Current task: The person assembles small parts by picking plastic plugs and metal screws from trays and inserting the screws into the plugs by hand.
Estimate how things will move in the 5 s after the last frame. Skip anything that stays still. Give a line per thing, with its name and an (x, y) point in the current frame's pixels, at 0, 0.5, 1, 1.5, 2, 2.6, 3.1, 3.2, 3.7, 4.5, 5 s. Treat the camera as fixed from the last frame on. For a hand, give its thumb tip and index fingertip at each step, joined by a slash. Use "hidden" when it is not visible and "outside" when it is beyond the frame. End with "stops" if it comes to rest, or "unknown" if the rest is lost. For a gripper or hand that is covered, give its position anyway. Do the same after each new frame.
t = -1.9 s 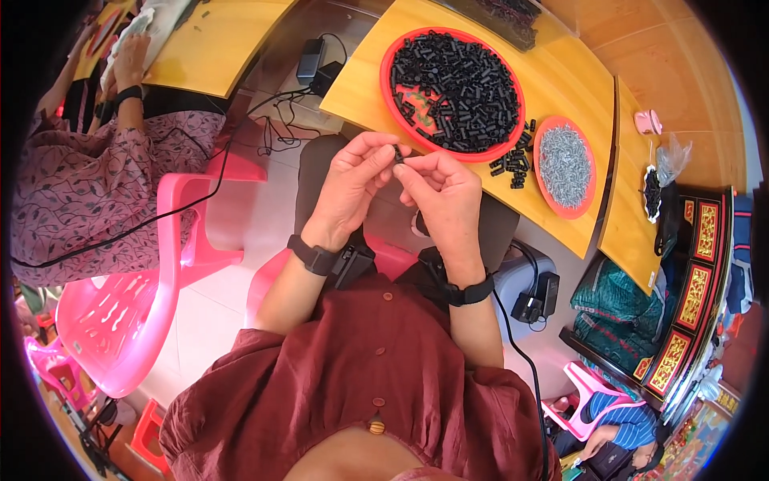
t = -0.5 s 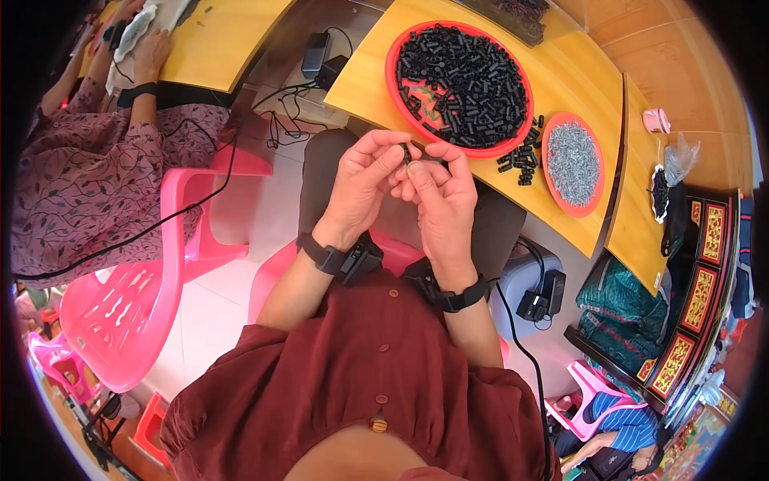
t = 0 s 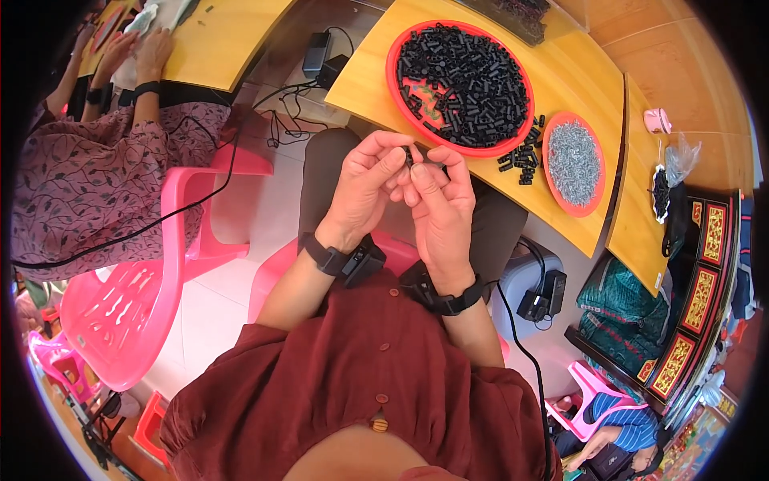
right hand: (423, 169)/(429, 154) (419, 172)/(431, 158) (417, 174)/(435, 163) (420, 175)/(436, 166) (417, 175)/(434, 168) (420, 178)/(438, 175) (412, 173)/(410, 172) stops

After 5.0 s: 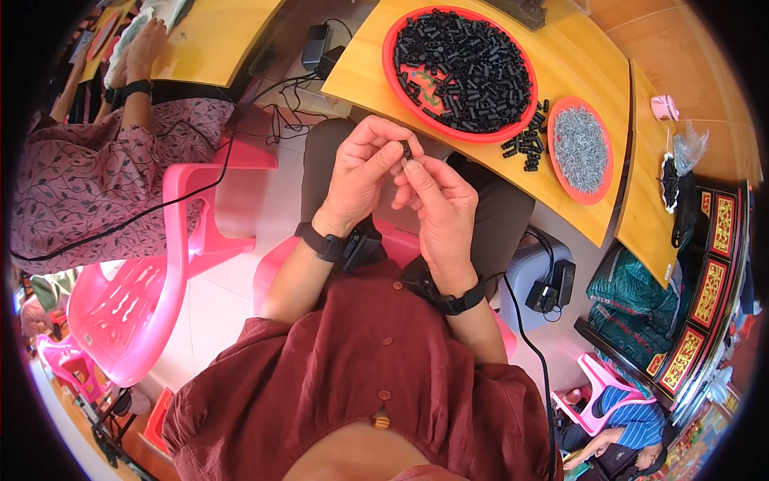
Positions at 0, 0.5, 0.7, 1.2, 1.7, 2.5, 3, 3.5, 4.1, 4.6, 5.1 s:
black plastic plug: (406, 149) (407, 146) (415, 149) (429, 158) (444, 197) (439, 203) (464, 183) (487, 164) hidden hidden hidden
left hand: (395, 144)/(403, 135) (394, 140)/(404, 131) (401, 140)/(414, 131) (417, 150)/(433, 154) (442, 186)/(441, 211) (435, 196)/(440, 216) (460, 194)/(445, 214) (451, 163)/(449, 192) unknown
right hand: (416, 166)/(405, 160) (414, 161)/(407, 158) (423, 162)/(429, 149) (423, 177)/(437, 143) (434, 211)/(460, 198) (430, 214)/(453, 215) (435, 210)/(448, 204) (476, 165)/(489, 175) (513, 128)/(519, 133) (438, 92)/(445, 89) (440, 162)/(441, 150)

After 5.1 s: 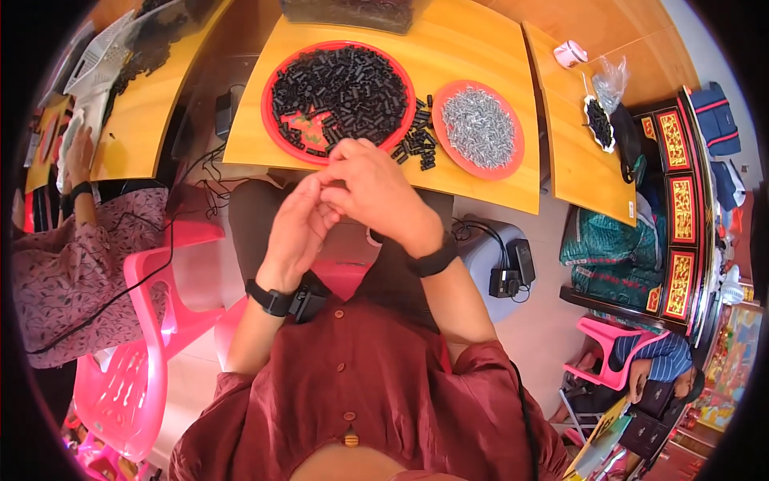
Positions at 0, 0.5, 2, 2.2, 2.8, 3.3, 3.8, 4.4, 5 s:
left hand: (310, 181)/(334, 176) (338, 202)/(352, 193) (342, 204)/(351, 199) (352, 204)/(359, 198) (343, 191)/(351, 186) (286, 180)/(299, 172) (397, 181)/(401, 162) (356, 181)/(343, 176) (331, 178)/(336, 174)
right hand: (329, 192)/(330, 182) (454, 118)/(460, 112) (458, 109)/(459, 104) (466, 114)/(470, 109) (506, 102)/(507, 101) (510, 103)/(515, 104) (419, 149)/(429, 130) (375, 150)/(384, 124) (342, 164)/(338, 164)

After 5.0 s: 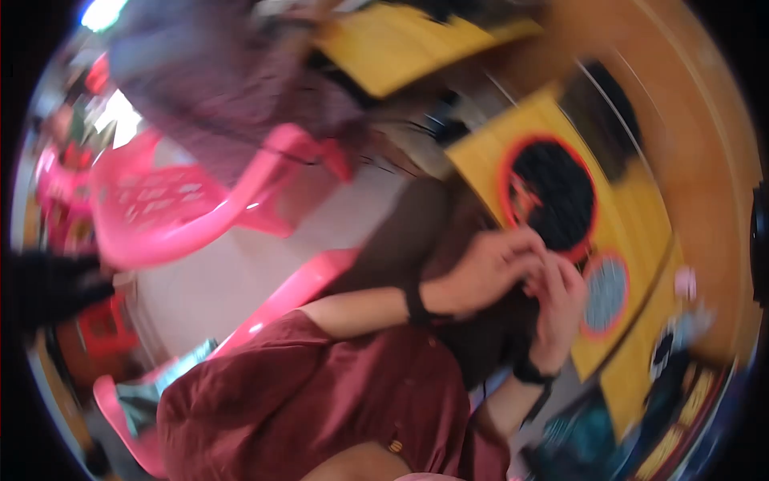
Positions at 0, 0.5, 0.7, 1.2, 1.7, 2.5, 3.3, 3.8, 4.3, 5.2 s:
black plastic plug: hidden hidden hidden hidden (510, 239) (500, 235) (479, 215) (479, 215) (480, 211) (489, 211)
left hand: (540, 263)/(542, 262) (537, 266)/(537, 268) (536, 254)/(536, 261) (531, 256)/(533, 265) (511, 223)/(519, 233) (495, 225)/(500, 236) (476, 205)/(480, 215) (475, 204)/(479, 213) (475, 200)/(479, 210) (486, 200)/(489, 209)
right hand: (548, 258)/(540, 253) (544, 277)/(542, 272) (605, 287)/(605, 287) (543, 269)/(543, 265) (528, 266)/(531, 258) (503, 248)/(508, 249) (546, 209)/(541, 207) (519, 175)/(525, 181) (515, 192)/(520, 196) (511, 205)/(512, 209)

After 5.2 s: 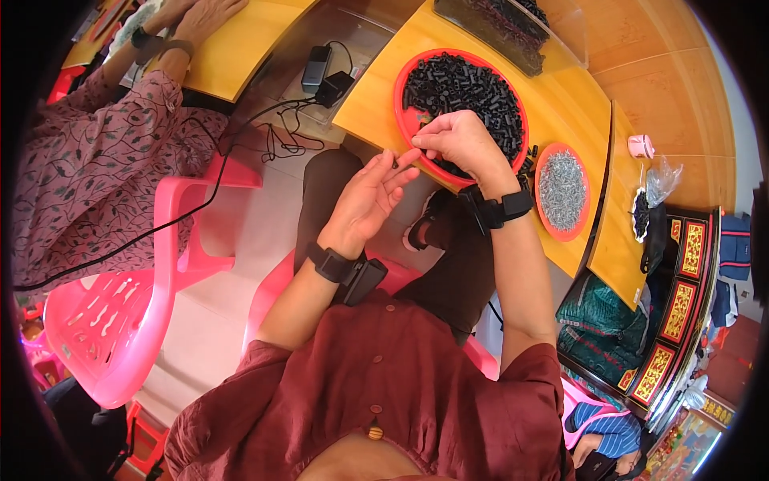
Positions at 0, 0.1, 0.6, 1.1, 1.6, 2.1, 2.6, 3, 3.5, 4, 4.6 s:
black plastic plug: (394, 161) (394, 162) (398, 168) (408, 179) (411, 184) (417, 188) (419, 194) (425, 197) (426, 202) (441, 223) (443, 241)
left hand: (385, 151)/(393, 158) (386, 151)/(394, 158) (388, 159)/(403, 158) (395, 164)/(415, 163) (397, 169)/(413, 170) (405, 178)/(423, 176) (411, 185)/(426, 181) (418, 189)/(436, 183) (417, 196)/(430, 184) (436, 209)/(442, 193) (439, 222)/(440, 240)
right hand: (417, 142)/(421, 144) (419, 142)/(424, 144) (425, 189)/(428, 177) (414, 197)/(426, 184) (419, 199)/(431, 190) (428, 203)/(453, 198) (428, 209)/(456, 209) (431, 213)/(459, 207) (433, 224)/(461, 212) (436, 245)/(463, 213) (437, 254)/(463, 244)

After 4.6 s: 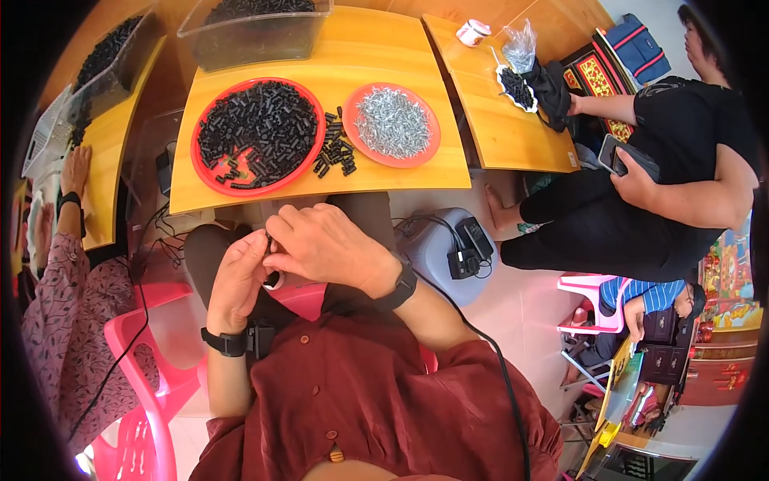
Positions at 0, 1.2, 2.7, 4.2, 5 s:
black plastic plug: (270, 244) (326, 203) hidden hidden hidden
left hand: (258, 232)/(274, 244) (318, 190)/(332, 207) (243, 191)/(255, 195) (230, 199)/(239, 183) (293, 201)/(301, 192)
right hand: (272, 258)/(285, 235) (325, 217)/(339, 208) (376, 160)/(386, 152) (250, 195)/(253, 192) (386, 134)/(387, 131)

